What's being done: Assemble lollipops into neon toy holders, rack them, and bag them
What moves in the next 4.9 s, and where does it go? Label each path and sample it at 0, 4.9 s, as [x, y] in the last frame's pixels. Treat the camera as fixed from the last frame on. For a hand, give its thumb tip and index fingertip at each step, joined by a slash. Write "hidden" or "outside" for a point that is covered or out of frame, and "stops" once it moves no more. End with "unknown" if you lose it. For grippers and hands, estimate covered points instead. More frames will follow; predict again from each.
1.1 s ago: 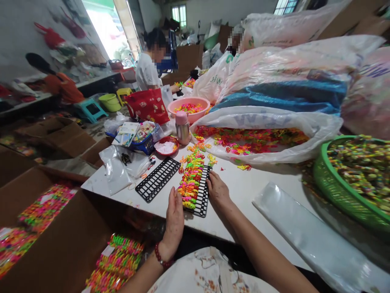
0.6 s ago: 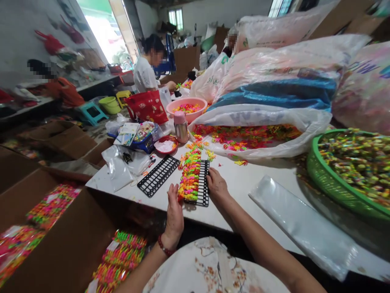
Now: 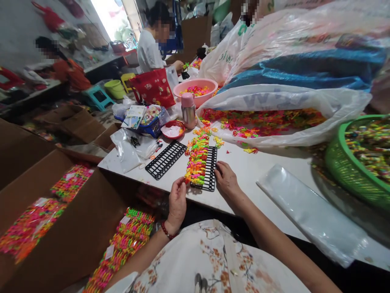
black rack loaded with neon toys: [201, 165] [182, 159]
left hand: [184, 184]/[184, 179] [228, 162]/[224, 164]
right hand: [216, 170]/[214, 164] [257, 148]/[255, 145]

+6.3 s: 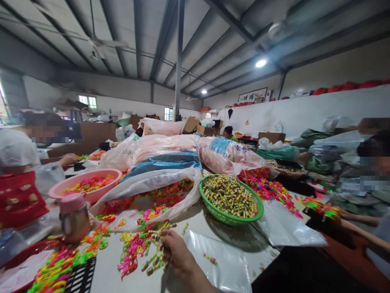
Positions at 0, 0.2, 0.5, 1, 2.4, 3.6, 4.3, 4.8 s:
orange and yellow toy holder: hidden outside outside outside outside [156, 289] stops
pink toy holder with red and green wheels: hidden hidden hidden hidden [129, 262] outside outside outside
wrapped striped lollipop: [158, 234] [148, 290] outside outside outside hidden hidden hidden
wrapped striped lollipop: hidden hidden hidden hidden hidden [159, 292] outside outside
right hand: [161, 239]/[162, 237] [149, 282]/[151, 283] outside outside outside/[161, 292] outside/[152, 287] outside outside

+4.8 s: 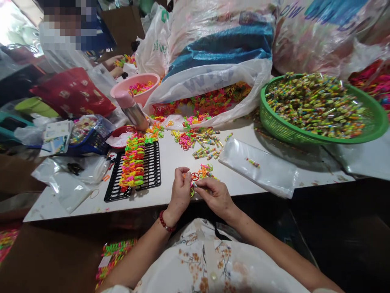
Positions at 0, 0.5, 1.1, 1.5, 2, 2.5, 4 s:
pink toy holder with red and green wheels: [194, 183] [188, 169] stops
pink toy holder: hidden hidden [180, 146] [180, 155] [190, 174] [189, 175] [185, 156]
wrapped striped lollipop: [200, 187] [195, 175] stops
wrapped striped lollipop: hidden hidden hidden [200, 147] [197, 166] [197, 174] [194, 160]
left hand: [189, 173]/[188, 171] [184, 156]/[183, 156] [182, 146]/[175, 150] [179, 158]/[174, 154] [193, 167]/[189, 163] [185, 163]/[184, 165] [184, 145]/[181, 147]
right hand: [196, 189]/[194, 187] [201, 160]/[199, 160] [202, 157]/[200, 154] [202, 150]/[199, 150] [197, 168]/[195, 167] [193, 176]/[193, 173] [212, 149]/[209, 147]

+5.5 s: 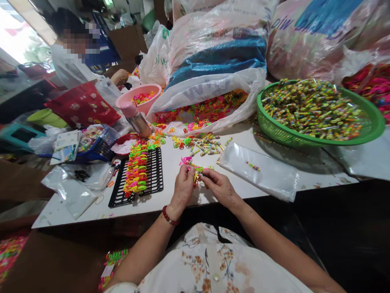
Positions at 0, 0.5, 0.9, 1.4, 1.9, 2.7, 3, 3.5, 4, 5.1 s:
yellow toy holder: [197, 175] [197, 176] [200, 178] [198, 179] [209, 161] [209, 161] hidden hidden hidden hidden
green toy holder with red wheels: hidden hidden hidden hidden hidden hidden [186, 160] [202, 175] [198, 172] [201, 177]
wrapped striped lollipop: [203, 175] [203, 177] [204, 179] [203, 179] [217, 169] hidden hidden hidden hidden hidden
wrapped striped lollipop: [253, 166] [253, 166] [253, 166] [253, 166] [247, 164] [237, 161] [214, 170] [209, 177] [204, 177] [207, 177]
left hand: [195, 167]/[195, 170] [196, 164]/[195, 170] [197, 168]/[199, 171] [196, 168]/[197, 173] [189, 152]/[190, 156] unknown
right hand: [200, 178]/[197, 176] [202, 174]/[197, 176] [203, 176]/[199, 181] [202, 180]/[199, 187] [235, 164]/[233, 162] [232, 161]/[230, 157] [207, 172]/[208, 166] [206, 174]/[203, 181] [202, 180]/[199, 172] [205, 178]/[207, 178]

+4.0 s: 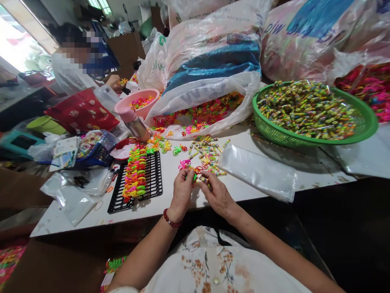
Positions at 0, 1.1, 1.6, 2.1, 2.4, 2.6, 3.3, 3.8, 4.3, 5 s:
green toy holder with red wheels: [179, 150] [179, 150] [179, 150] [179, 150] [179, 150] [179, 150] [180, 154] [191, 171] [194, 173] [194, 174]
wrapped striped lollipop: [203, 179] [206, 180] [205, 179] [202, 184] [203, 175] [187, 185] [187, 185] hidden hidden hidden
wrapped striped lollipop: hidden hidden hidden hidden hidden hidden [203, 148] [200, 168] [200, 174] [200, 175]
right hand: [201, 183]/[197, 174] [203, 180]/[206, 180] [203, 181]/[204, 180] [198, 184]/[199, 185] [204, 172]/[202, 171] [210, 154]/[207, 155] [204, 149]/[201, 147] [199, 169]/[196, 168] [200, 172]/[199, 173] [198, 175]/[194, 172]

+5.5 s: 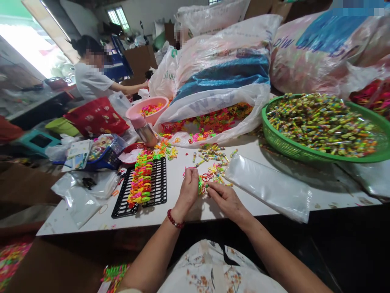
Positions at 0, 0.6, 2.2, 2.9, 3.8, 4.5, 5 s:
yellow toy holder with orange wheel: hidden [176, 152] [198, 186] [202, 187] [206, 186] hidden hidden
bunch of neon toy holders: hidden hidden hidden hidden hidden [174, 145] [190, 154]
wrapped striped lollipop: hidden [203, 155] [205, 186] [209, 191] hidden hidden hidden
wrapped striped lollipop: hidden hidden hidden hidden hidden [203, 153] [228, 174]
left hand: [195, 170]/[197, 175] [179, 153]/[179, 155] [194, 174]/[195, 178] [198, 175]/[197, 180] [181, 156]/[181, 156] [177, 153]/[181, 149] [192, 159]/[188, 155]
right hand: [207, 189]/[201, 189] [204, 164]/[203, 166] [203, 187]/[203, 192] [205, 189]/[205, 197] [212, 172]/[208, 172] [206, 157]/[205, 159] [226, 174]/[224, 173]

